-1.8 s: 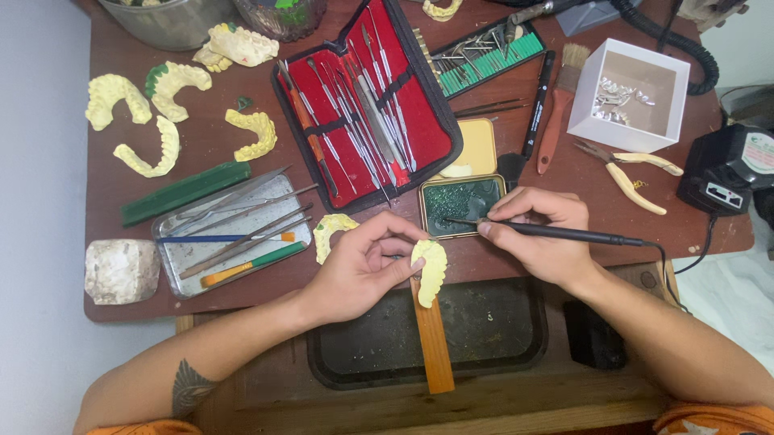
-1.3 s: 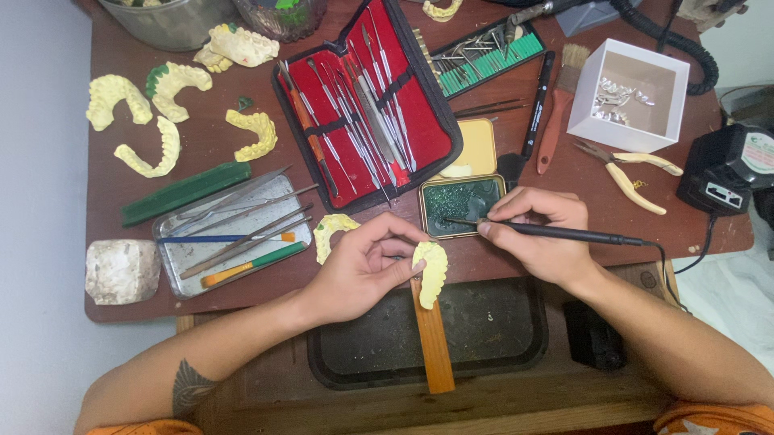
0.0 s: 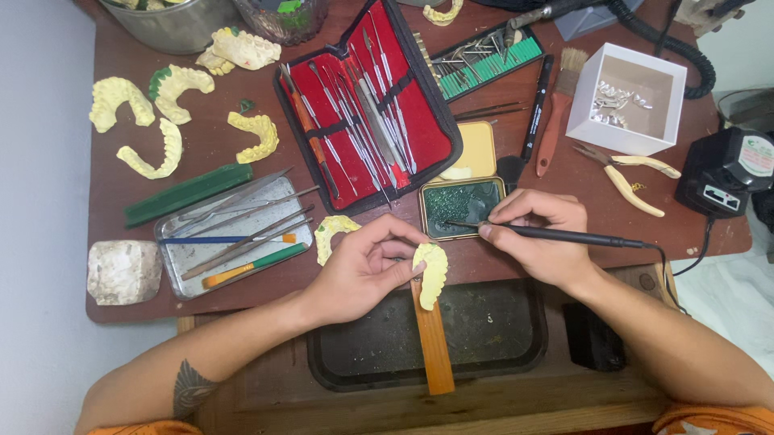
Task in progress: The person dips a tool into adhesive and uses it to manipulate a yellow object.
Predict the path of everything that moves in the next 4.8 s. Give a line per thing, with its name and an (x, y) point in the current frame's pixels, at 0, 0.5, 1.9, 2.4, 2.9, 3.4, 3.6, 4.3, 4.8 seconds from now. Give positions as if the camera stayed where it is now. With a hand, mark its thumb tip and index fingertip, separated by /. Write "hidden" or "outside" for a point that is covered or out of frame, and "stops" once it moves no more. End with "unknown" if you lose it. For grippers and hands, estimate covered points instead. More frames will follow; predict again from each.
black corded wax pen: (550, 234) (551, 234) (551, 233) (549, 234) (548, 234) (549, 234) (549, 235) (549, 234) (570, 238)
right hand: (482, 225)/(490, 223) (481, 224)/(490, 223) (482, 225)/(491, 223) (481, 226)/(490, 225) (481, 225)/(490, 224) (481, 224)/(490, 223) (482, 226)/(489, 224) (481, 225)/(490, 224) (507, 231)/(521, 221)

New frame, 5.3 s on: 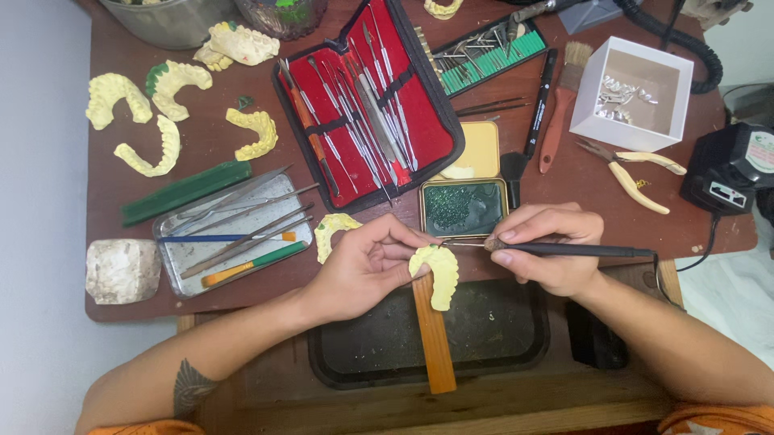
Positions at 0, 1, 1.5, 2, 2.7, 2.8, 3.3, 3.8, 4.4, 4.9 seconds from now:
yellow dental arch cast: (441, 271) (440, 272) (440, 273) (440, 272) (440, 272) (440, 272) (439, 271) (439, 271) (435, 271) (427, 262)
black corded wax pen: (551, 249) (544, 247) (546, 246) (548, 247) (549, 247) (549, 247) (552, 247) (550, 248) (558, 239) (562, 231)
left hand: (425, 269)/(423, 245) (425, 270)/(424, 247) (424, 269)/(423, 247) (424, 270)/(423, 248) (424, 270)/(423, 248) (424, 270)/(423, 248) (424, 268)/(425, 246) (424, 268)/(425, 248) (424, 266)/(427, 242) (411, 248)/(427, 221)
right hand: (493, 256)/(503, 243) (489, 252)/(498, 239) (489, 253)/(498, 240) (490, 254)/(498, 240) (489, 254)/(500, 240) (489, 254)/(500, 240) (490, 256)/(501, 243) (491, 257)/(500, 242) (505, 250)/(516, 233) (495, 224)/(506, 215)

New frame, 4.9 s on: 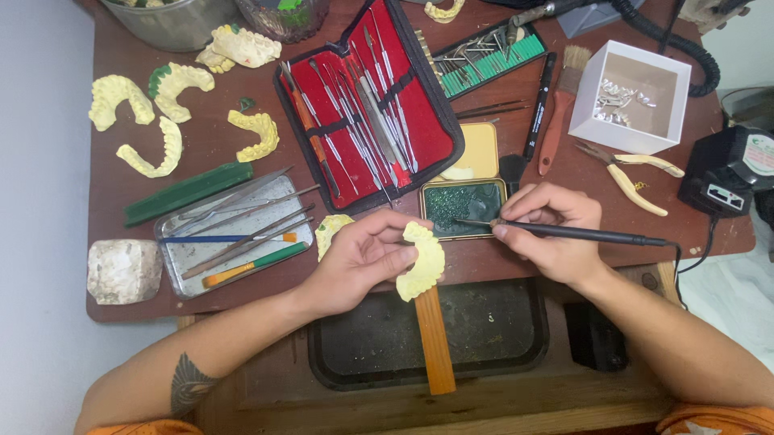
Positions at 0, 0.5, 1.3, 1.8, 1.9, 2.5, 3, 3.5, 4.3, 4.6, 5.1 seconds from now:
yellow dental arch cast: (427, 262) (422, 250) (421, 235) (419, 237) (420, 237) (421, 243) (412, 238) (417, 237) (414, 245) stops
left hand: (411, 248)/(427, 222) (410, 242)/(424, 202) (423, 273)/(412, 188) (421, 266)/(410, 185) (422, 269)/(407, 189) (423, 272)/(416, 199) (414, 266)/(409, 194) (421, 266)/(410, 196) (421, 272)/(406, 203) stops
right hand: (495, 225)/(506, 217) (487, 226)/(499, 222) (482, 227)/(491, 223) stops

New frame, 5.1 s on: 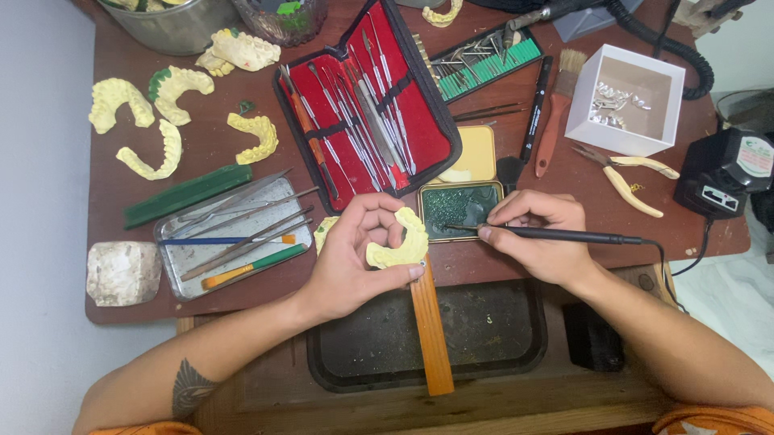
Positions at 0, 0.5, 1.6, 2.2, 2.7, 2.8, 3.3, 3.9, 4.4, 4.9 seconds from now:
black corded wax pen: (547, 234) (547, 235) (548, 234) (549, 234) (548, 234) (547, 234) (548, 233) (547, 234) (560, 247) (551, 248)
left hand: (418, 272)/(400, 206) (420, 271)/(409, 195) (420, 286)/(417, 215) (428, 295)/(418, 224) (418, 274)/(412, 205) (417, 276)/(412, 205) (420, 276)/(411, 202) (421, 278)/(413, 200) (406, 263)/(416, 201) (387, 239)/(424, 207)
right hand: (480, 228)/(489, 226) (481, 227)/(489, 226) (481, 227)/(490, 226) (482, 228)/(491, 225) (481, 228)/(490, 226) (482, 227)/(490, 226) (481, 228)/(488, 226) (482, 228)/(490, 227) (502, 248)/(516, 235) (494, 256)/(505, 240)

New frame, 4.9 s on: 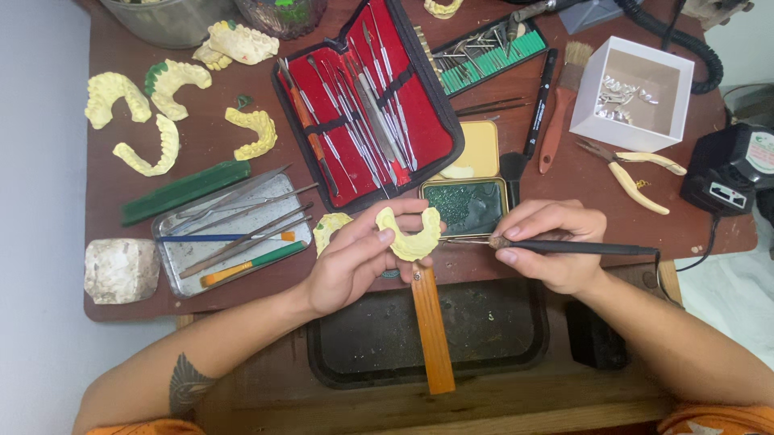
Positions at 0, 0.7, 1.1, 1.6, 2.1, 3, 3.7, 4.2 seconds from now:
left hand: (387, 237)/(425, 204) (384, 232)/(406, 236) stops

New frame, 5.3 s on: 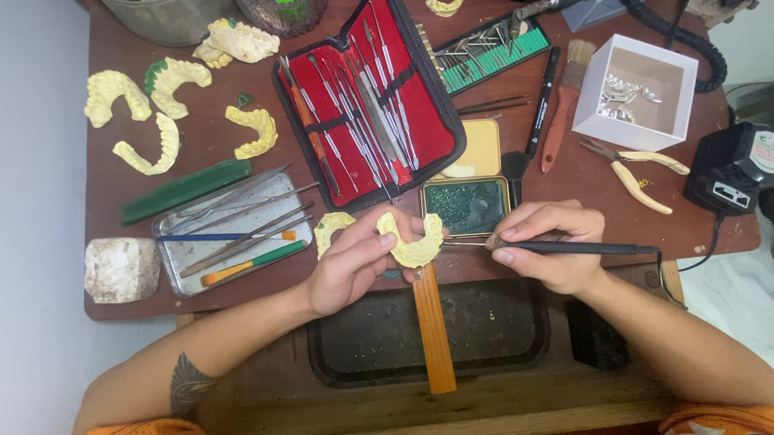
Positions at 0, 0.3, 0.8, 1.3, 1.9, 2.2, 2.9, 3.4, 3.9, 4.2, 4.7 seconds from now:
yellow dental arch cast: (414, 251) (415, 252) (415, 250) (415, 251) (415, 252) (415, 243) (410, 238) (412, 245) (416, 261) (416, 273) (416, 271)
black corded wax pen: (553, 247) (555, 245) (553, 248) (553, 248) (554, 248) (576, 234) (554, 228) (569, 226) stops
left hand: (389, 241)/(409, 242) (389, 246)/(408, 244) (390, 250)/(407, 244) (390, 251)/(407, 247) (389, 250)/(406, 247) (415, 260)/(429, 248) (416, 259)/(419, 202) (418, 259)/(414, 232) (410, 249)/(405, 243) (416, 259)/(413, 254) (415, 256)/(408, 252)
right hand: (491, 254)/(502, 240) (495, 251)/(505, 238) (494, 251)/(505, 240) (493, 252)/(503, 241) (491, 251)/(503, 240) (519, 229)/(531, 218) (490, 216)/(500, 210) (495, 218)/(508, 217) stops

